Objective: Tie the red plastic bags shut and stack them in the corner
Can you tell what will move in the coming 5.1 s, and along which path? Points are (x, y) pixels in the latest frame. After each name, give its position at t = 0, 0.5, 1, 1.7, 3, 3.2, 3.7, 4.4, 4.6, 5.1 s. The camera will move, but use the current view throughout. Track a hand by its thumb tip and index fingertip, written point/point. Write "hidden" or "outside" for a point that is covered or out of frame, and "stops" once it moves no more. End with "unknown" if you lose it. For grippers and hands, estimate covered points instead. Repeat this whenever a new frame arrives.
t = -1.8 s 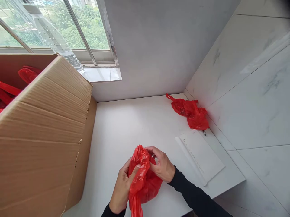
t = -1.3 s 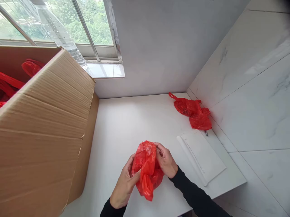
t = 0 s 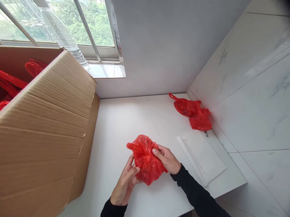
red plastic bag: (147, 159) (144, 159) (143, 157) (142, 156) (140, 156) (141, 158) (140, 153) (142, 152) (144, 154) (134, 159)
left hand: (139, 163)/(139, 150) (139, 159)/(142, 155) (144, 165)/(141, 152) (142, 164)/(140, 156) (142, 162)/(140, 155) (140, 159)/(140, 157) (142, 164)/(141, 159) (129, 147)/(129, 143) (117, 148)/(118, 150) (121, 153)/(119, 147)
right hand: (154, 150)/(149, 152) (150, 158)/(146, 153) (151, 157)/(148, 151) (151, 156)/(149, 149) (151, 156)/(148, 148) (150, 157)/(148, 147) (151, 158)/(149, 147) (156, 154)/(151, 150) (164, 146)/(159, 147) (149, 154)/(144, 157)

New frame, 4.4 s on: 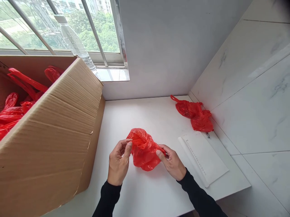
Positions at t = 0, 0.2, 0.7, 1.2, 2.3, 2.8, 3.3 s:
red plastic bag: (144, 149) (145, 151) (137, 156) (136, 154) (146, 167) (142, 155) (138, 163)
left hand: (132, 143)/(131, 140) (121, 144)/(122, 146) (125, 149)/(122, 144) (113, 149)/(115, 149) (120, 166)/(128, 161) (136, 162)/(137, 162) (123, 173)/(119, 157)
right hand: (157, 151)/(153, 148) (165, 144)/(160, 146) (150, 151)/(145, 154) (153, 151)/(150, 151) (166, 137)/(159, 140) unknown

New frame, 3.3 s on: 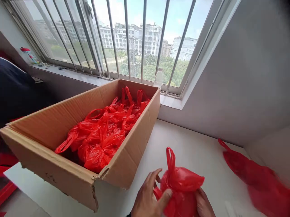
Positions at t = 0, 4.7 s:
red plastic bag: (245, 168) (245, 144)
right hand: (189, 184)/(181, 180) (245, 146)/(238, 144)

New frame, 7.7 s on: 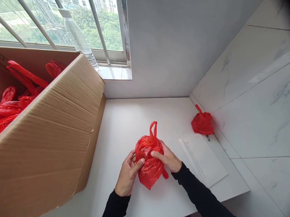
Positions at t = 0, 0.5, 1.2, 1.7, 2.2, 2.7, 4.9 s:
red plastic bag: (150, 159) (152, 157) (151, 152) (150, 152) (145, 160) (130, 166) hidden
left hand: (145, 159)/(143, 146) (147, 163)/(140, 147) (149, 159)/(143, 147) (152, 160)/(145, 149) (132, 145)/(137, 147) (122, 149)/(122, 153) unknown
right hand: (153, 152)/(151, 141) (154, 149)/(153, 138) (155, 152)/(154, 140) (156, 152)/(154, 146) (152, 169)/(147, 156) (146, 156)/(146, 143) unknown

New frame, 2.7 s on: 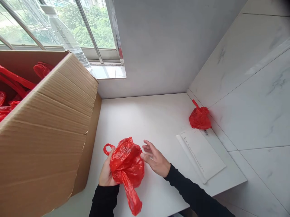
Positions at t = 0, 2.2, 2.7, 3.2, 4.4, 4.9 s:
red plastic bag: (200, 118) hidden (197, 111) (191, 116) (146, 149) (148, 150)

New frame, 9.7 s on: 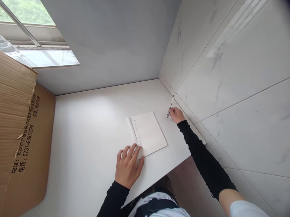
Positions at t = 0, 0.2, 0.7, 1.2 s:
white notepad: (148, 134) (138, 133) (133, 132) (133, 132)
black and clear pen: (170, 107) (167, 119) (149, 153) (147, 142)
black pen cap: hidden hidden (134, 179) (122, 164)
left hand: (141, 157)/(142, 149) (130, 156)/(130, 148) (129, 182)/(131, 192) (123, 166)/(123, 169)
right hand: (171, 108)/(172, 111) (162, 121)/(162, 123) (145, 153)/(146, 158) (135, 143)/(134, 142)

